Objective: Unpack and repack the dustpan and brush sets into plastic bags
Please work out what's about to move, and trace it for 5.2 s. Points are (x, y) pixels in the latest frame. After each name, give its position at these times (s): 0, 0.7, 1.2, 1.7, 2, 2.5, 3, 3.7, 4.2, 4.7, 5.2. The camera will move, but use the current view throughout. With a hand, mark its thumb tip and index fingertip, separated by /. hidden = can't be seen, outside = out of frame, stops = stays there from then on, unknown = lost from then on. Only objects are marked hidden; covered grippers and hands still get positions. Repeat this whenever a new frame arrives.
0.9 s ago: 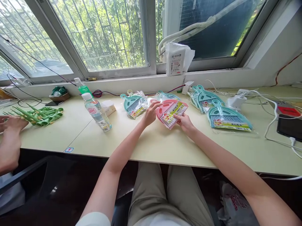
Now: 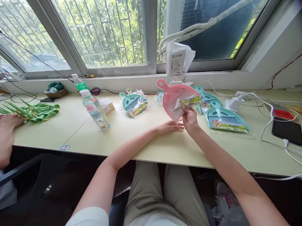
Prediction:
pink dustpan and brush set: (178, 100) (176, 104) (174, 106) (165, 105) (164, 109) (170, 109) (174, 106) (166, 102) (134, 103) stops
clear plastic bag: (178, 97) (176, 102) (174, 104) (165, 105) (164, 109) (170, 109) (174, 106) (166, 102) (134, 103) stops
teal dustpan: (160, 98) (160, 98) (160, 98) (160, 98) (160, 98) (160, 98) (160, 98) (160, 98) (160, 98) (160, 98) (165, 111)
teal hand brush: hidden hidden hidden hidden hidden hidden hidden hidden (167, 100) (167, 100) (166, 111)
yellow paper label: hidden hidden hidden hidden hidden hidden hidden hidden (170, 102) (170, 102) (169, 114)
clear plastic bag: hidden hidden hidden hidden hidden hidden hidden hidden (167, 99) (167, 99) (166, 111)
left hand: (180, 130)/(185, 125) (178, 119)/(176, 114) (170, 116)/(168, 109) (160, 113)/(158, 107) (155, 110)/(157, 108) (167, 116)/(165, 107) (175, 120)/(164, 100) (152, 103)/(142, 95) (126, 105)/(123, 102) (133, 103)/(133, 98) (158, 108)/(163, 117)
right hand: (182, 109)/(185, 107) (175, 112)/(181, 109) (174, 114)/(179, 110) (177, 111)/(177, 110) (178, 113)/(175, 111) (181, 109)/(182, 104) (184, 108)/(186, 106) (178, 108)/(179, 106) (173, 116)/(173, 109) (160, 112)/(158, 110) (168, 118)/(166, 115)

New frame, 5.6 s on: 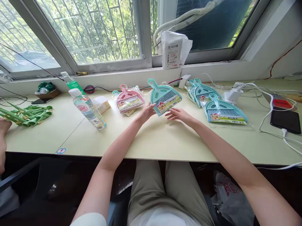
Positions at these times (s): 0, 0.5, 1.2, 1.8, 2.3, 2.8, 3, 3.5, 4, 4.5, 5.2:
teal dustpan: (164, 99) (167, 105) (172, 102) (166, 105) (161, 105) (160, 115) (159, 116) (169, 113) (174, 126) (171, 125) (161, 107)
teal hand brush: (165, 99) (166, 104) (169, 102) (163, 106) (175, 111) (184, 114) (185, 116) (171, 114) (171, 123) (168, 122) (158, 107)
yellow paper label: (168, 104) (170, 110) (173, 107) (177, 106) (183, 105) (183, 105) (183, 105) (183, 105) (183, 105) (183, 105) (181, 115)
clear plastic bag: (164, 99) (156, 94) (122, 101) stops
left hand: (157, 104)/(159, 101) (138, 95)/(144, 94) (156, 99)/(158, 98) (156, 102)/(156, 98) (147, 100)/(150, 100) (149, 108)/(148, 109) (148, 110)/(149, 109) (163, 107)/(161, 103) (169, 115)/(165, 116) (167, 113)/(164, 116) (154, 106)/(152, 104)
right hand: (168, 110)/(167, 113) (172, 109)/(174, 106) (174, 107)/(176, 105) (179, 102)/(176, 100) unknown

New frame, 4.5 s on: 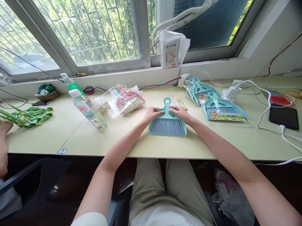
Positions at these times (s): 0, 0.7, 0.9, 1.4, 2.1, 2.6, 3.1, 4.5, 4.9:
teal dustpan: (168, 122) (158, 105) (157, 105) (154, 103) (160, 104) (168, 108) (162, 101) (163, 105) (165, 105)
teal hand brush: (168, 121) (158, 106) (158, 105) (155, 104) (160, 104) (167, 108) (162, 101) (164, 105) (166, 105)
yellow paper label: (181, 104) (180, 114) (179, 115) (179, 116) (171, 108) (170, 116) (164, 105) (169, 109) (170, 109)
clear plastic bag: (120, 101) (120, 101) (120, 101) (120, 101) (120, 101) (120, 101) (120, 101) (127, 101) (145, 96)
left hand: (166, 112)/(163, 115) (154, 105)/(152, 104) (153, 105)/(151, 103) (150, 104)/(148, 102) (157, 105)/(155, 102) (166, 115)/(163, 104) (161, 108)/(154, 99) (137, 101)/(138, 93) (145, 103)/(150, 94)
right hand: (167, 110)/(167, 112) (176, 110)/(174, 107) (174, 112)/(172, 110) (176, 114)/(172, 112) (172, 105)/(178, 104) (169, 110)/(171, 106) unknown

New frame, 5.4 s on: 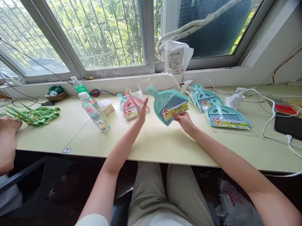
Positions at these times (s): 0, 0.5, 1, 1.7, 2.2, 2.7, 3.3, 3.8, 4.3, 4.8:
teal dustpan: (169, 105) (177, 102) (170, 102) (173, 105) (173, 106) (162, 105) (165, 112) (172, 113) (166, 111) (170, 109)
teal hand brush: (170, 105) (176, 102) (169, 102) (171, 105) (171, 105) (161, 104) (165, 111) (170, 112) (165, 111) (168, 108)
yellow paper label: (175, 111) (178, 110) (172, 108) (173, 110) (174, 110) (162, 107) (166, 113) (171, 116) (165, 113) (168, 113)
clear plastic bag: (160, 93) (176, 98) (170, 99) (172, 103) (172, 104) (162, 105) (165, 111) (171, 113) (165, 111) (169, 109)
left hand: (148, 98)/(141, 93) (171, 116)/(174, 113) (177, 120)/(176, 113) (173, 117)/(171, 111) (172, 116)/(171, 111) (156, 110)/(157, 109) (159, 115)/(159, 112) (166, 117)/(164, 109) (157, 110)/(159, 111) (162, 120)/(162, 106)
right hand: (171, 113)/(172, 111) (174, 111)/(178, 108) (171, 111)/(175, 107) (170, 113)/(174, 110) (170, 113)/(175, 111) (183, 110)/(181, 102) (179, 109)/(176, 110) (183, 106)/(178, 106) (177, 110)/(175, 112) (177, 110)/(177, 108)

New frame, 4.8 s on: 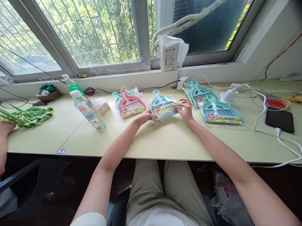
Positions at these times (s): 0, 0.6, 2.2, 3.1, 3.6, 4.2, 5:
teal dustpan: (163, 105) (164, 101) (157, 94) stops
teal hand brush: (163, 105) (164, 103) (155, 95) stops
yellow paper label: (164, 110) (164, 107) (156, 97) stops
clear plastic bag: (163, 105) (164, 101) (157, 94) stops
teal dustpan: (221, 112) (221, 112) (219, 112) (153, 103) (145, 94) (160, 101) (162, 104)
teal hand brush: (221, 112) (221, 112) (219, 113) (153, 104) (146, 95) (161, 103) (163, 105)
yellow paper label: (224, 119) (224, 119) (221, 120) (153, 142) (181, 117) (192, 120) (192, 120)
clear plastic bag: (223, 114) (223, 114) (222, 114) (153, 104) (145, 93) (158, 100) (115, 96)
left hand: (158, 117)/(158, 103) (155, 108)/(148, 101) (157, 114)/(161, 114) (147, 104)/(144, 101) (139, 97)/(137, 95) (145, 99)/(151, 99) (143, 99)/(142, 96)
right hand: (173, 107)/(173, 104) (171, 108)/(173, 103) (225, 106)/(231, 109) (158, 119)/(156, 120) (180, 108)/(172, 107) (168, 107)/(170, 108) (170, 108)/(171, 106)

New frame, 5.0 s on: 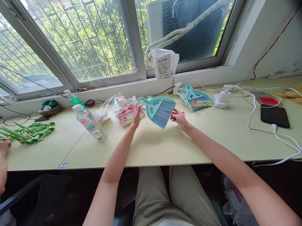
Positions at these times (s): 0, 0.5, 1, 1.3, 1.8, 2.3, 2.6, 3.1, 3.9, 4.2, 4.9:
teal dustpan: (159, 110) (164, 123) (159, 120) (157, 122) (156, 121) (154, 122) (165, 129) (166, 129) (157, 116) (157, 116) (173, 130)
teal hand brush: (160, 111) (163, 122) (189, 111) (183, 121) (186, 122) (171, 121) (167, 127) (166, 127) (157, 117) (157, 116) (174, 130)
yellow paper label: (182, 117) (182, 117) (182, 117) (182, 117) (182, 117) (182, 117) (182, 117) (182, 117) (192, 125) (180, 115) (173, 134)
left hand: (141, 107)/(140, 104) (157, 113)/(159, 112) (150, 115)/(151, 114) (146, 115)/(147, 117) (145, 117)/(148, 115) (151, 114)/(152, 114) (164, 120)/(163, 117) (163, 118)/(164, 118) (153, 116)/(152, 114) (153, 117)/(152, 114) (164, 123)/(167, 122)
right hand: (168, 113)/(169, 111) (166, 114)/(164, 114) (184, 101)/(179, 107) (184, 112)/(184, 111) (185, 113)/(184, 115) (174, 109)/(173, 110) (166, 115)/(167, 111) (164, 119)/(165, 119) (184, 119)/(184, 115) (178, 109)/(181, 107) (160, 136)/(159, 123)

